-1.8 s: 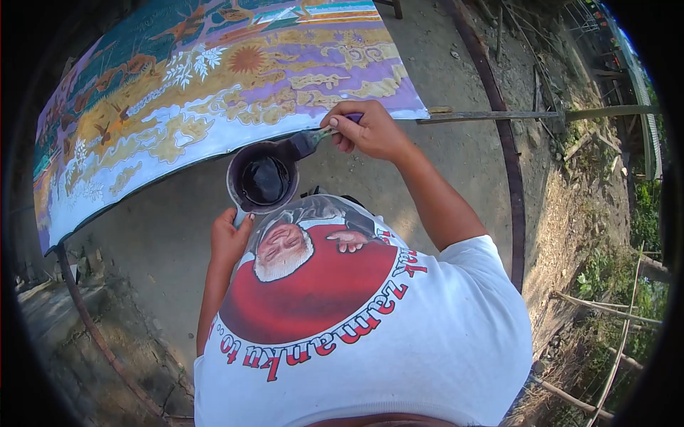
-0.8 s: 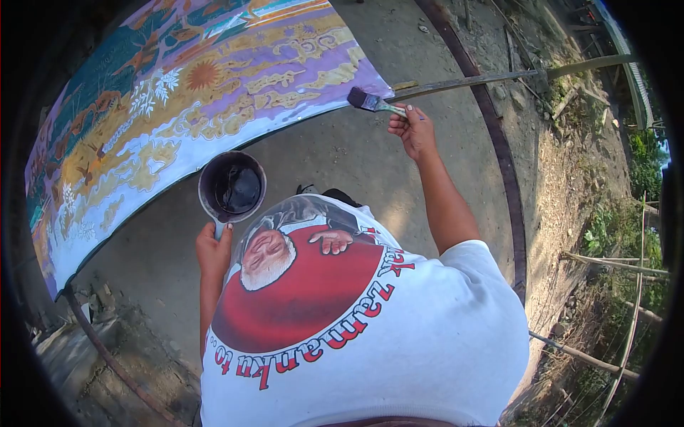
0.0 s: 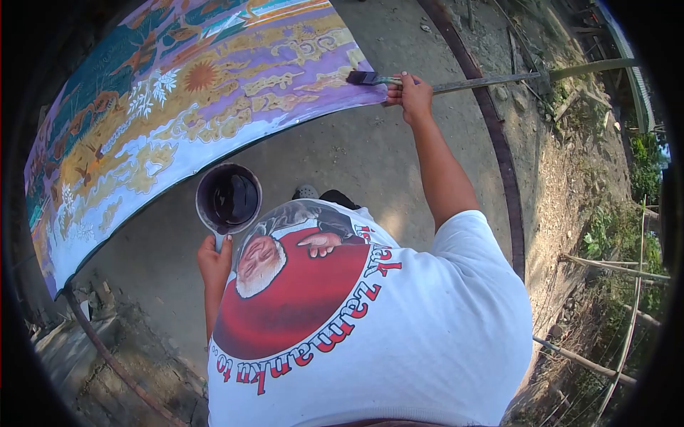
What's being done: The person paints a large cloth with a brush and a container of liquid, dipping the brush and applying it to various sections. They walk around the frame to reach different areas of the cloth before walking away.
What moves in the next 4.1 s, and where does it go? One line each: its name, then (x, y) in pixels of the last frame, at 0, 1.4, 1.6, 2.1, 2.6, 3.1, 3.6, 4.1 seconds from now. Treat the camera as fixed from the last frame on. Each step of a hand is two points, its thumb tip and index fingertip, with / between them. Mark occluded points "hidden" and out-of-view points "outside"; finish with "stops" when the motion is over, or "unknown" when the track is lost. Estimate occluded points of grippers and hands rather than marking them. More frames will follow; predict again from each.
round plastic dye scoop with handle: (229, 200) (210, 201) (199, 216) (184, 230) (175, 239) (177, 240) (171, 231) (157, 240)
wide paintbrush with green handle: (378, 79) (224, 174) (238, 137) (206, 149) (230, 134) (223, 124) (170, 228) (197, 135)
left hand: (227, 234)/(220, 248) (214, 234)/(210, 246) (204, 247)/(201, 260) (189, 259)/(189, 270) (183, 266)/(183, 279) (182, 268)/(181, 278) (177, 260)/(175, 269) (165, 266)/(166, 279)
right hand: (403, 71)/(393, 75) (232, 149)/(230, 158) (254, 113)/(249, 120) (221, 122)/(219, 131) (247, 112)/(242, 119) (235, 108)/(233, 113) (169, 226)/(175, 218) (205, 117)/(205, 122)

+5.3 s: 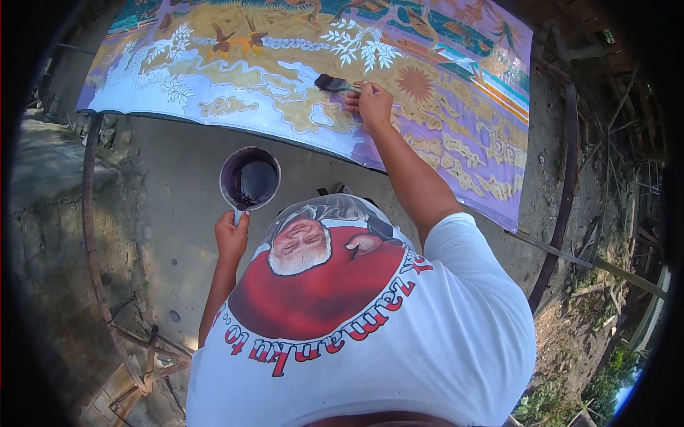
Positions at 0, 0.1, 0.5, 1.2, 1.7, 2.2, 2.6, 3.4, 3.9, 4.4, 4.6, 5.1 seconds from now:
round plastic dye scoop with handle: (250, 179) (249, 178) (240, 179) (218, 177) (237, 167) (246, 172) (259, 172) (270, 177) (268, 177) (270, 179) (264, 179) (243, 173)
wide paintbrush with green handle: (344, 86) (330, 82) (321, 72) (422, 121) (445, 117) (474, 142) (521, 184) (512, 188) (508, 196) (441, 155) (441, 146) (402, 157)
left hand: (246, 209)/(241, 223) (245, 209)/(241, 223) (236, 210)/(229, 225) (213, 206)/(207, 219) (225, 193)/(219, 203) (236, 200)/(229, 210) (248, 199)/(239, 208) (256, 201)/(246, 209) (257, 202)/(245, 210) (255, 207)/(242, 215) (249, 203)/(235, 211) (224, 198)/(210, 203)
right hand: (364, 79)/(355, 82) (350, 73)/(341, 78) (337, 63)/(328, 67) (444, 122)/(435, 121) (462, 122)/(454, 120) (489, 149)/(481, 146) (531, 192)/(526, 188) (524, 195)/(517, 191) (525, 210)/(518, 205) (471, 156)/(460, 156) (468, 155)/(459, 151) (424, 155)/(415, 156)

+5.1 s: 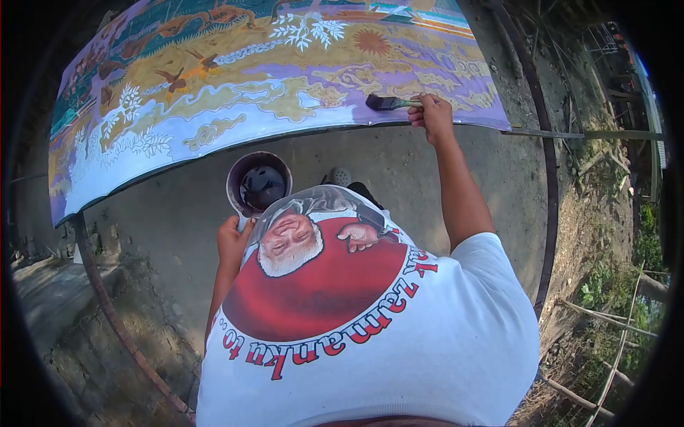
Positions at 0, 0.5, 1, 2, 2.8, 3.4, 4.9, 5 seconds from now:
round plastic dye scoop with handle: (259, 185) (253, 181) (238, 185) (237, 193) (238, 194) (239, 185) (194, 207) (195, 206)
wide paintbrush with green handle: (397, 102) (263, 184) (359, 114) (382, 108) (314, 100) (254, 166) (245, 90) (230, 96)
left hand: (251, 217)/(238, 230) (247, 215)/(236, 223) (234, 218)/(225, 233) (236, 224)/(230, 240) (237, 225)/(231, 238) (236, 217)/(228, 230) (201, 231)/(202, 246) (201, 230)/(203, 245)
right hand: (415, 92)/(406, 97) (266, 180)/(269, 172) (387, 102)/(377, 105) (403, 86)/(397, 93) (336, 83)/(328, 89) (254, 148)/(259, 155) (258, 76)/(252, 83) (242, 80)/(237, 88)

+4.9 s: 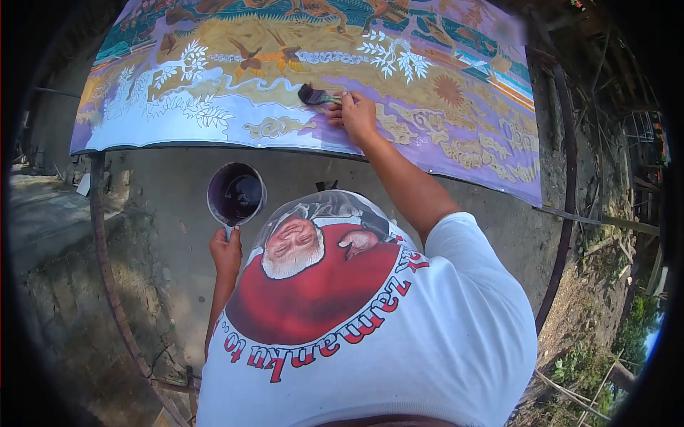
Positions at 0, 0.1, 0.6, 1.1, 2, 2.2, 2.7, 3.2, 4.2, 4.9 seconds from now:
round plastic dye scoop with handle: (236, 195) (236, 194) (230, 191) (213, 194) (194, 184) (196, 181) (195, 178) (194, 178) (188, 191) (190, 186)
wide paintbrush with green handle: (326, 98) (310, 98) (286, 86) (257, 86) (329, 138) (210, 170) (238, 155) (310, 119) (224, 105) (297, 125)
left hand: (236, 221)/(233, 236) (236, 220)/(234, 235) (230, 218)/(227, 233) (211, 222)/(204, 239) (186, 210)/(177, 221) (185, 209)/(175, 218) (185, 207)/(174, 217) (185, 207)/(178, 218) (182, 217)/(173, 229) (182, 212)/(170, 224)
right hand: (344, 89)/(334, 94) (328, 88)/(319, 92) (305, 72)/(297, 77) (269, 73)/(263, 79) (359, 126)/(349, 130) (218, 161)/(218, 163) (265, 146)/(258, 147) (333, 112)/(327, 114) (237, 92)/(234, 98) (323, 115)/(315, 120)

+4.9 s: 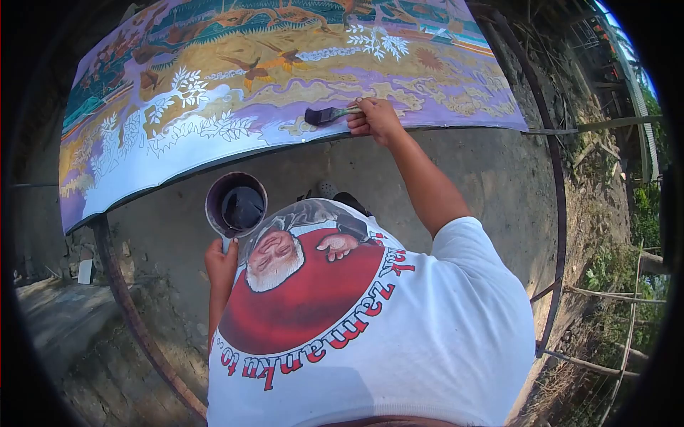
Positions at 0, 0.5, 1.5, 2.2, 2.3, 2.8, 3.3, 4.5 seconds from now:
round plastic dye scoop with handle: (236, 205) (258, 191) (257, 196) (252, 203) (253, 202) (251, 200) (248, 197) (225, 208)
wide paintbrush with green handle: (335, 113) (274, 186) (291, 132) (391, 109) (341, 115) (307, 110) (275, 156) (370, 56)
left hand: (235, 235)/(225, 252) (248, 224)/(234, 237) (256, 226)/(250, 241) (249, 233)/(243, 251) (250, 233)/(243, 250) unknown
right hand: (358, 98)/(350, 104) (276, 189)/(276, 183) (312, 109)/(305, 120) (416, 98)/(407, 102) (365, 96)/(357, 103) (326, 88)/(320, 97) (279, 133)/(282, 141) (384, 51)/(377, 52)

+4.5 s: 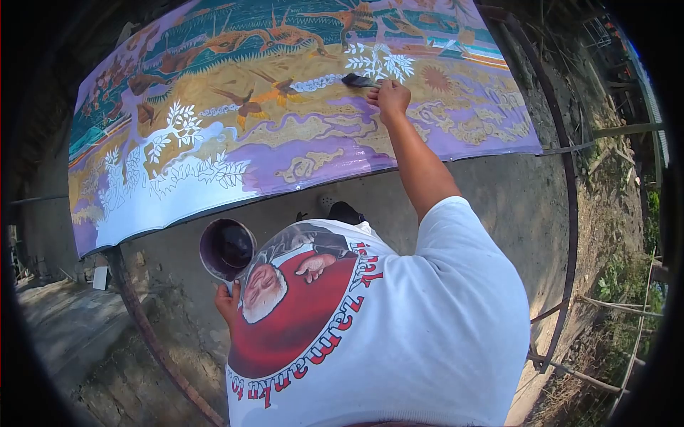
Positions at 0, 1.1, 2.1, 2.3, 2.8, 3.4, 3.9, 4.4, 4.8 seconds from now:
wide paintbrush with green handle: (369, 83) (349, 81) (322, 83) (319, 72) (312, 79) (363, 79) (239, 218) (230, 220) (291, 86)
left hand: (234, 278)/(231, 294) (245, 274)/(246, 285) (246, 272)/(242, 289) (246, 274)/(243, 292) (245, 275)/(244, 290) (246, 275)/(247, 286) (242, 275)/(238, 291) stops
right hand: (384, 77)/(377, 78) (363, 74)/(355, 76) (333, 71)/(329, 77) (329, 64)/(326, 68) (318, 57)/(321, 65) (376, 67)/(371, 71) (244, 213)/(242, 209) (236, 192)/(236, 202) (308, 73)/(301, 79)

